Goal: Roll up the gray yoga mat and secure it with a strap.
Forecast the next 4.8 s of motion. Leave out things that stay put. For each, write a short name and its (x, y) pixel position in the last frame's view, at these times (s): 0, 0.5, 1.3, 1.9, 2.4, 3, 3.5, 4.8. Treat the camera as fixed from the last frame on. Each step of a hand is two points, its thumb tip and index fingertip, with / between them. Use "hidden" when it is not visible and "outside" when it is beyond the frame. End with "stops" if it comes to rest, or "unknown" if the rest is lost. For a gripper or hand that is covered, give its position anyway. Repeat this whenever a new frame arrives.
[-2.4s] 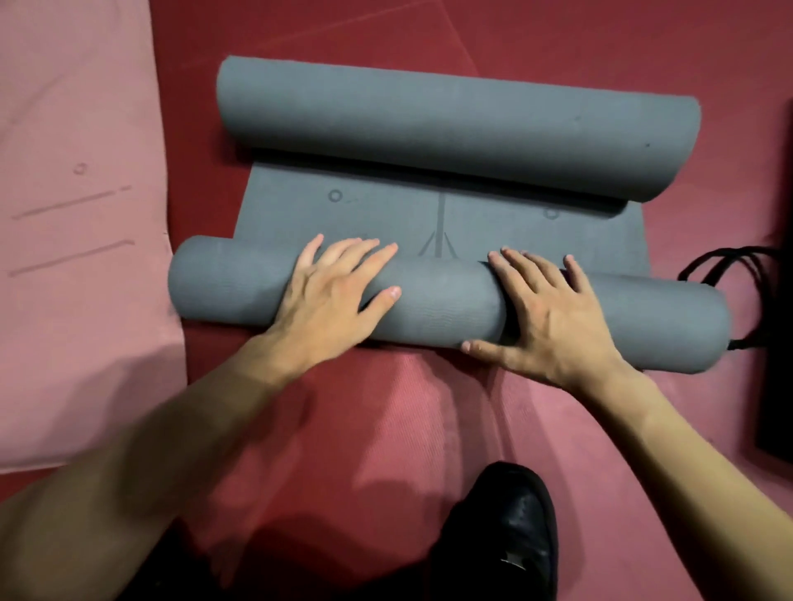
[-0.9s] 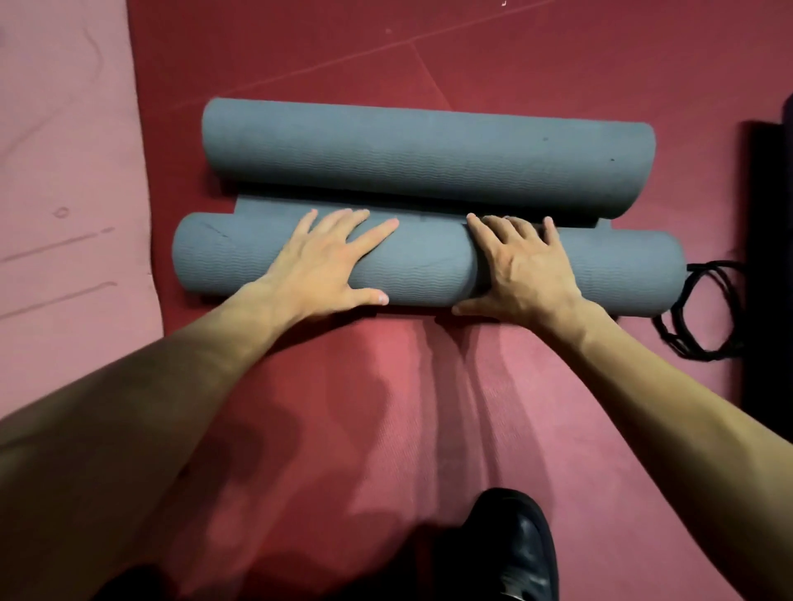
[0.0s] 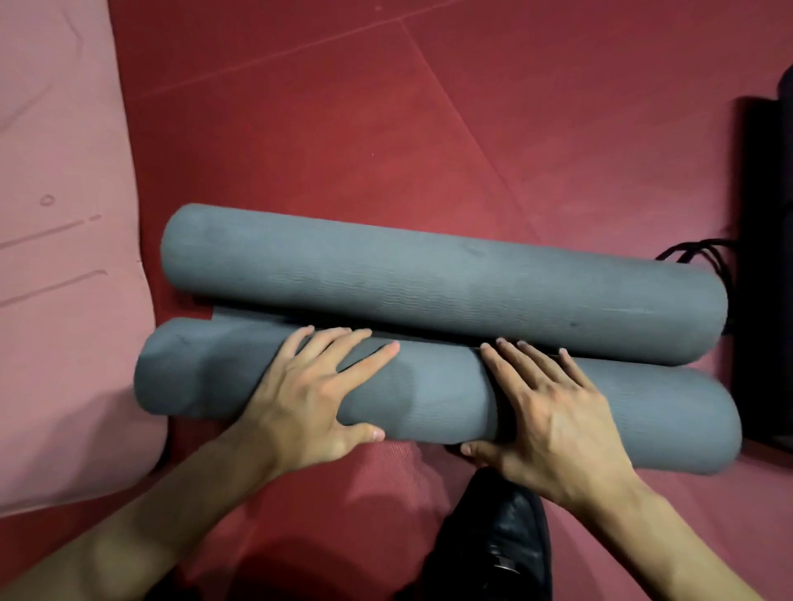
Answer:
gray yoga mat: (440, 353) (438, 312) (441, 274) (449, 241) (451, 235) (455, 235) (455, 308) (454, 281)
left hand: (377, 434)/(389, 342) (401, 330)/(402, 261) (403, 269)/(377, 215) (415, 247)/(387, 202) (423, 250)/(401, 190) (404, 301)/(399, 199) (409, 387)/(398, 280) (408, 263)/(396, 206)
right hand: (465, 454)/(490, 350) (465, 301)/(498, 254) (464, 248)/(504, 214) (448, 223)/(489, 182) (448, 304)/(488, 210) (455, 308)/(481, 215) (475, 392)/(492, 291) (449, 244)/(489, 188)

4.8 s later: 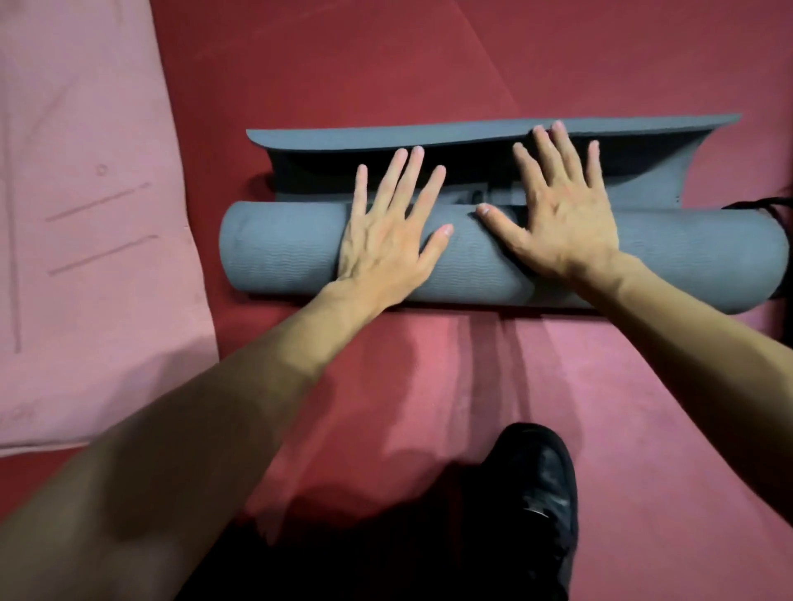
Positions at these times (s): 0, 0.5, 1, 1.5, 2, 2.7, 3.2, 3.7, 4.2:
gray yoga mat: (489, 242) (491, 232) (493, 227) (493, 226) (497, 234) (425, 230) (401, 234) (416, 234) (422, 233)
black elastic loop strap: (756, 204) (756, 204) (756, 204) (756, 204) (756, 204) (756, 204) (756, 204) (780, 228) outside
left hand: (443, 223)/(432, 166) (458, 216)/(431, 145) (467, 243)/(441, 151) (439, 273)/(438, 157) (430, 287)/(451, 179) (388, 287)/(407, 190) (613, 247)/(618, 174) (653, 286)/(683, 193) (644, 305)/(727, 161)
right hand: (485, 203)/(528, 145) (489, 194)/(530, 139) (518, 205)/(539, 164) (542, 273)/(545, 163) (526, 293)/(518, 180) (494, 295)/(506, 184) (645, 206)/(656, 182) (688, 285)/(682, 288) (737, 246)/(722, 235)

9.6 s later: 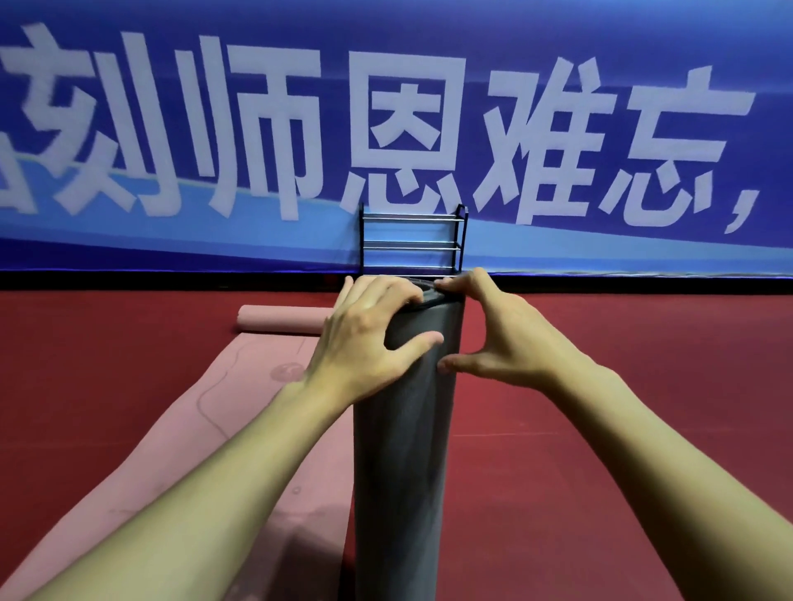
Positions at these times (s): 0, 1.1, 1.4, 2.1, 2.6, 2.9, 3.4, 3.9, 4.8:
gray yoga mat: (401, 465) (416, 465) (422, 466) (408, 468) (398, 476) (386, 481) (383, 482) (389, 481) (385, 500)
black elastic loop strap: (421, 305) (458, 300) (467, 314) (421, 339) (414, 360) (394, 379) (380, 407) (397, 412) (389, 453)
left hand: (429, 328)/(417, 302) (447, 317)/(455, 279) (452, 318)/(465, 300) (425, 299)/(401, 247) (405, 336)/(364, 271) (400, 370)/(342, 284) (396, 400)/(318, 306) (406, 384)/(340, 309) (398, 429)/(333, 350)
right hand: (439, 366)/(441, 277) (462, 324)/(469, 295) (467, 321)/(497, 306) (437, 322)/(453, 272) (430, 315)/(466, 257) (410, 370)/(428, 313) (393, 372)/(443, 306) (403, 366)/(453, 302) (391, 448)/(446, 364)

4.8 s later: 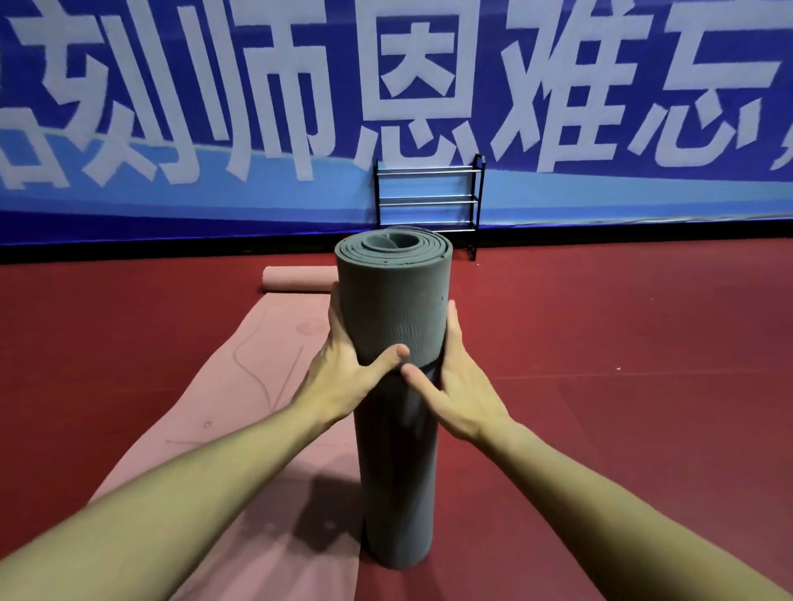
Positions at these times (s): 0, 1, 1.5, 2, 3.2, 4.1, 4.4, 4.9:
gray yoga mat: (396, 409) (390, 407) (390, 406) (386, 400) (391, 404) (778, 504) outside outside
black elastic loop strap: (399, 372) (389, 411) (392, 423) (388, 428) (393, 459) (791, 487) outside outside
left hand: (406, 349)/(346, 286) (399, 410)/(340, 352) (392, 422)/(358, 366) (395, 423)/(337, 346) (392, 475)/(354, 384) (765, 455)/(686, 389) outside/(725, 490) outside
right hand: (400, 366)/(451, 295) (398, 387)/(445, 333) (386, 413)/(444, 340) (390, 421)/(442, 347) (393, 466)/(446, 382) (769, 452)/outside outside outside

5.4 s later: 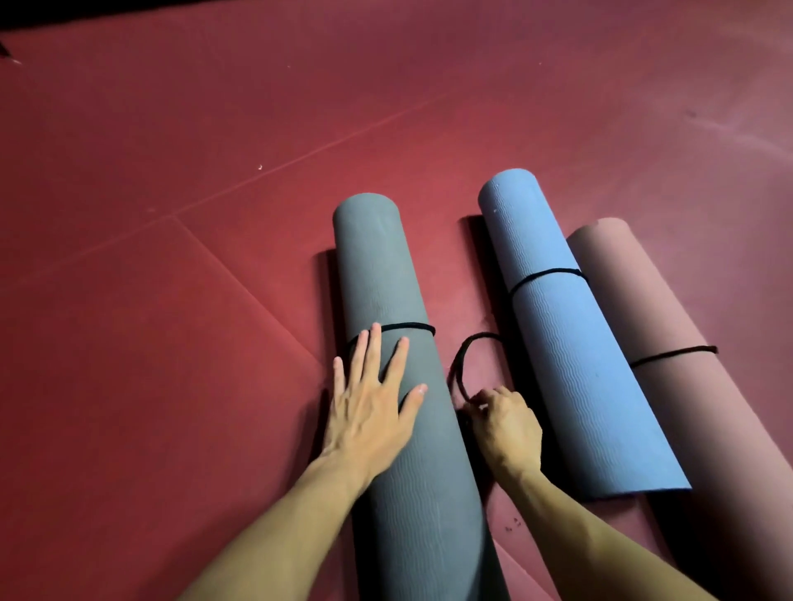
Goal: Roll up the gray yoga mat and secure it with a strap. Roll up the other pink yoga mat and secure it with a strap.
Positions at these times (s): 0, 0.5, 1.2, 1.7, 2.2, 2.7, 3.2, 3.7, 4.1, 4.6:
gray yoga mat: (406, 399) (423, 385) (498, 388) stops
black elastic loop strap: (396, 326) (395, 332) (460, 320) hidden hidden hidden hidden hidden hidden hidden
black elastic loop strap: (475, 366) (295, 343) (306, 377) (314, 363) stops
left hand: (418, 386)/(398, 336) (324, 366)/(314, 327) (254, 416)/(268, 363) outside outside outside outside outside outside outside
right hand: (471, 396)/(476, 401) (324, 430)/(322, 373) (322, 443)/(317, 385) outside unknown

